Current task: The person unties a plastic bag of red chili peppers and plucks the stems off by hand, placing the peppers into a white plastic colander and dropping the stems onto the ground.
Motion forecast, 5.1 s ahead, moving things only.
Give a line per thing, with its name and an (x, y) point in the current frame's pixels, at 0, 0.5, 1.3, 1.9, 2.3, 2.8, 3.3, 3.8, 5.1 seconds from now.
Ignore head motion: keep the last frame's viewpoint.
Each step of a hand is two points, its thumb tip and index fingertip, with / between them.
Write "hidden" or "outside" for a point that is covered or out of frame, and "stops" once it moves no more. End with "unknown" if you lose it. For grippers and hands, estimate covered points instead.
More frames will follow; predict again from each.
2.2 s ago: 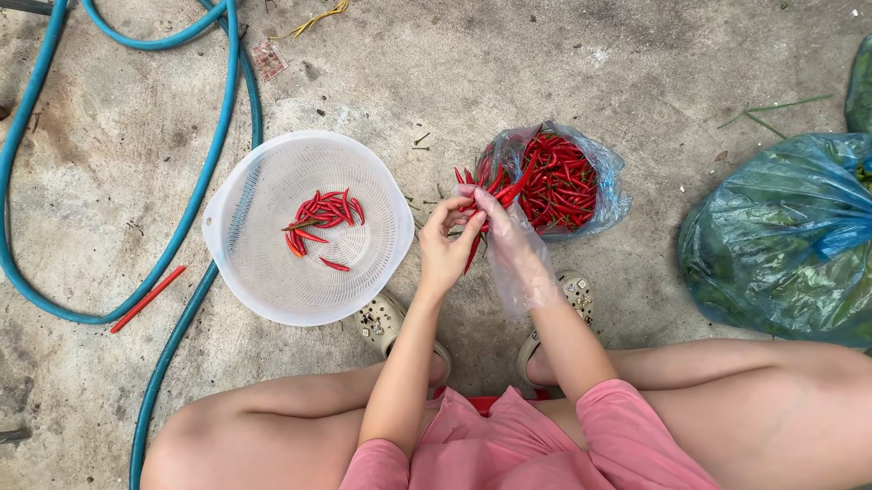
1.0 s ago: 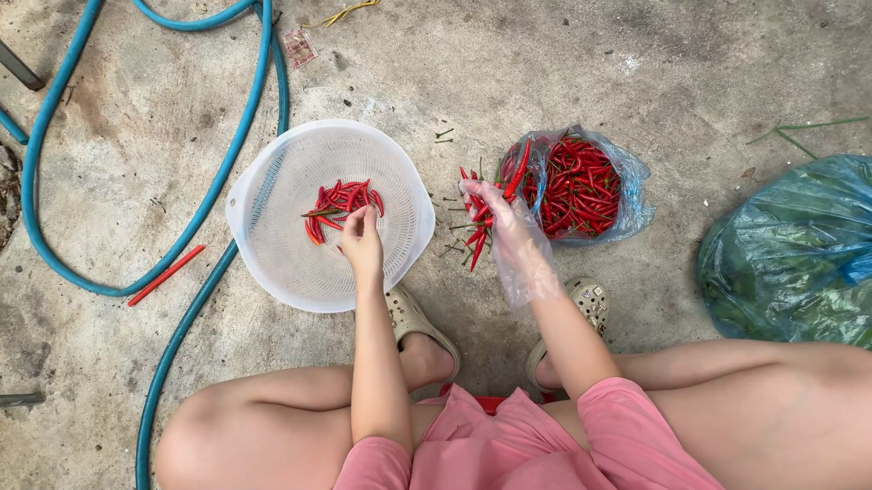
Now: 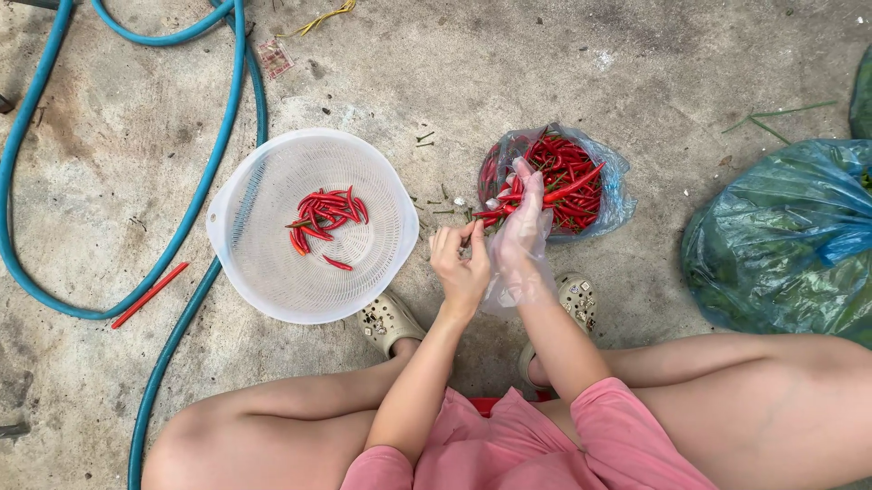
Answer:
bunch of red chili peppers: (510, 204) (496, 195) (488, 206) (501, 203) (501, 204) (489, 215) (492, 210) (484, 214) (478, 206)
short red chili pepper: hidden hidden hidden hidden (403, 269) (404, 264) (451, 205) hidden hidden
red chili pepper: hidden hidden hidden (441, 216) (401, 233) hidden hidden hidden hidden
left hand: (479, 225)/(475, 227) (490, 226)/(486, 227) (461, 225)/(462, 227) (420, 221)/(421, 224) (395, 220)/(399, 222) (411, 264)/(391, 249) (447, 227)/(446, 224) (470, 226)/(474, 216) (471, 215)/(465, 202)
right hand: (542, 177)/(519, 163) (500, 183)/(478, 183) (506, 168)/(481, 169) (523, 170)/(490, 172) (519, 174)/(486, 172) (487, 190)/(461, 191) (485, 195)/(467, 203) (482, 193)/(472, 203) (492, 187)/(493, 193)

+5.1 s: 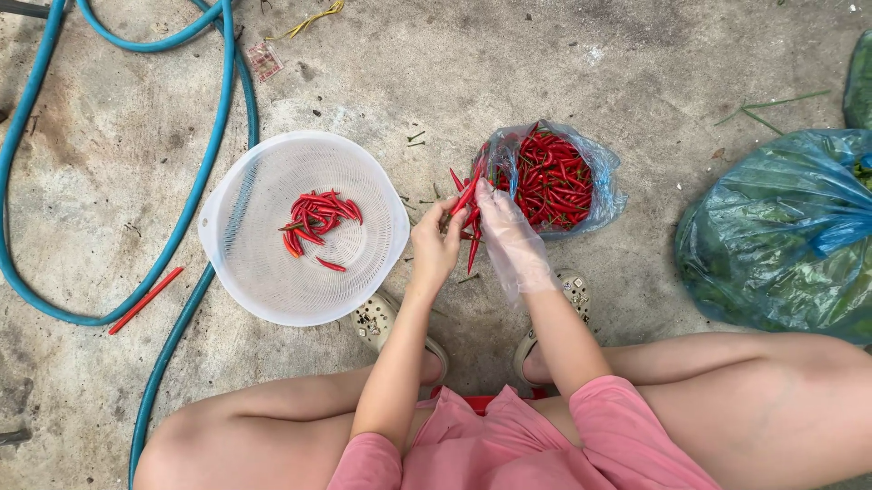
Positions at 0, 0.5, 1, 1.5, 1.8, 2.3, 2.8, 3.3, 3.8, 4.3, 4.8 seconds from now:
bunch of red chili peppers: (470, 204) (480, 207) (488, 211) (495, 206) (498, 204) (487, 213) (487, 223) (478, 210) (475, 215) (489, 210) (470, 223)
straight red chili pepper: hidden hidden hidden hidden hidden hidden hidden hidden hidden (386, 210) (354, 267)
left hand: (462, 214)/(456, 201) (474, 225)/(469, 218) (450, 210)/(463, 213) (484, 238)/(479, 223) (484, 227)/(476, 223) (461, 208)/(450, 204) (425, 202)/(430, 210) (485, 229)/(478, 213) (481, 235)/(475, 221) (386, 224)/(379, 213) (441, 210)/(438, 200)
right hand: (483, 185)/(485, 190) (485, 181)/(474, 203) (500, 169)/(496, 198) (512, 164)/(501, 189) (518, 166)/(503, 188) (490, 176)/(476, 195) (478, 200)/(473, 206) (483, 184)/(475, 195) (482, 187)/(475, 198) (498, 178)/(490, 193) (461, 200)/(457, 198)

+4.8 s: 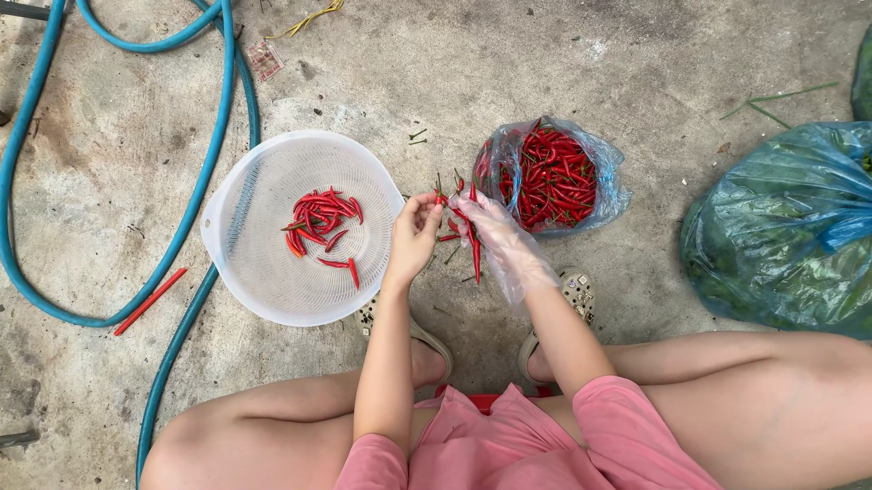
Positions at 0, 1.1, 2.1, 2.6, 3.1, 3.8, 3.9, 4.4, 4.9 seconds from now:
bunch of red chili peppers: (470, 222) (489, 216) (462, 247) (497, 212) (499, 218) (484, 217) (476, 215) (474, 224) (501, 216)
small red chili pepper: (448, 237) hidden hidden (456, 235) (454, 237) (468, 198) (460, 195) (455, 212) hidden
left hand: (441, 209)/(437, 199) (459, 210)/(463, 210) (451, 223)/(439, 213) (447, 240)/(446, 229) (454, 247)/(439, 235) (461, 206)/(457, 206) (453, 201)/(452, 204) (461, 213)/(458, 200) (460, 201)/(450, 194)
right hand: (461, 198)/(457, 197) (485, 182)/(475, 198) (437, 232)/(432, 234) (479, 207)/(475, 196) (481, 210)/(479, 203) (480, 190)/(472, 192) (473, 191)/(465, 190) (467, 197)/(459, 200) (499, 191)/(502, 181)

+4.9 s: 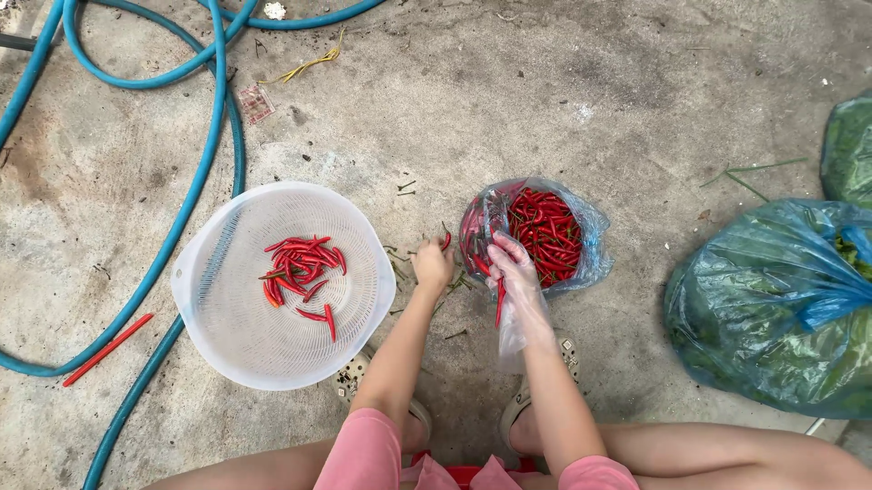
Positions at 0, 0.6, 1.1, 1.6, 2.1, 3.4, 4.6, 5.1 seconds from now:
bunch of red chili peppers: (493, 275) (489, 258) (467, 284) (475, 279) (481, 268) (508, 253) (470, 275) (457, 280)
curved red chili pepper: (446, 241) (465, 210) (457, 257) (451, 279) (457, 282) hidden hidden hidden
left hand: (452, 251)/(443, 243) (461, 221)/(456, 215) (453, 257)/(446, 247) (435, 254)/(444, 260) (420, 253)/(426, 257) (462, 289)/(461, 287) (461, 287)/(453, 270) (446, 274)/(436, 266)
right hand: (493, 249)/(495, 239) (492, 233)/(475, 237) (460, 256)/(450, 260) (462, 279)/(453, 271) (467, 275)/(462, 263) (524, 226)/(515, 219) (453, 291)/(452, 272) (436, 315)/(433, 302)

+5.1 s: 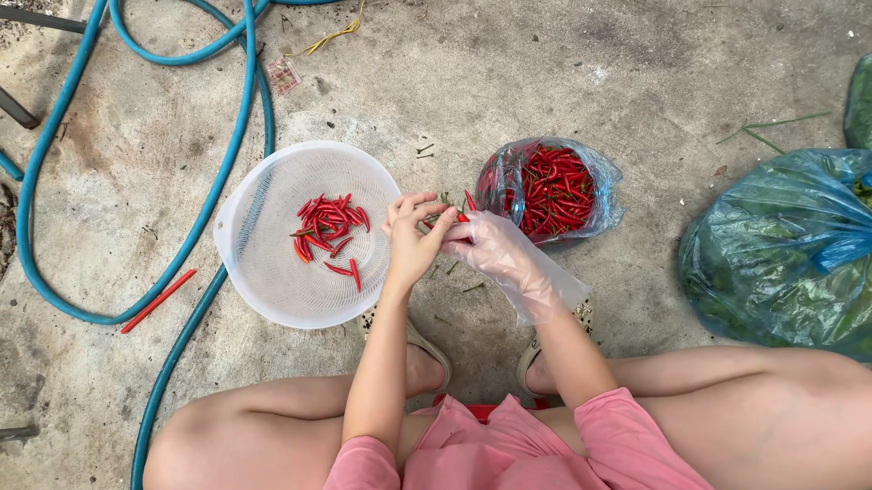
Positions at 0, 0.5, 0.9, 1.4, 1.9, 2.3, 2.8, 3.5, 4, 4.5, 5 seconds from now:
bunch of red chili peppers: (462, 218) (466, 233) (472, 245) (497, 212) (481, 212) (482, 217) (501, 210) (494, 210) (502, 205) stops
left hand: (452, 217)/(442, 211) (448, 218)/(441, 214) (465, 252)/(463, 252) (454, 223)/(438, 207) (496, 233)/(483, 223) (479, 225)/(475, 223) (499, 237)/(490, 233) (496, 242)/(496, 233) (503, 237)/(504, 225) (478, 217)/(476, 226) (493, 242)/(491, 238)
right hand: (443, 251)/(440, 240) (458, 265)/(451, 258) (480, 278)/(471, 272) (516, 188)/(502, 185) (489, 195)/(484, 182) (481, 202)/(476, 189) (510, 182)/(509, 168) (506, 186)/(498, 170) (510, 181)/(505, 166) (520, 179)/(515, 163) (509, 184)/(506, 169)

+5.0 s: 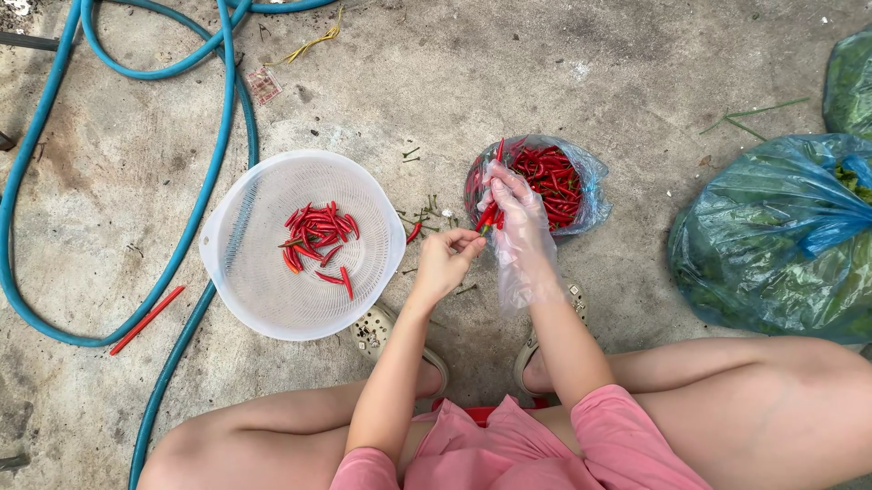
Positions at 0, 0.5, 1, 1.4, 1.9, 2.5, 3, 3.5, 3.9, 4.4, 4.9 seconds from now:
bunch of red chili peppers: (493, 210) (495, 210) (503, 224) (483, 240) (385, 229) hidden hidden hidden hidden hidden hidden
left hand: (482, 242)/(480, 238) (480, 236)/(479, 231) (455, 215)/(475, 216) (457, 222)/(462, 219) (310, 219)/(316, 223) (235, 248)/(242, 250) (315, 227)/(315, 223) (288, 221)/(299, 220) (302, 219)/(309, 231) (335, 227)/(339, 244) (436, 270)/(420, 267)
right hand: (494, 184)/(491, 169) (502, 178)/(499, 162) (527, 206)/(518, 200) (498, 221)/(490, 220) (376, 214)/(362, 211) (293, 257)/(295, 245) (328, 234)/(329, 247) (310, 227)/(309, 221) (327, 226)/(323, 226) (372, 184)/(370, 189) (412, 235)/(431, 242)

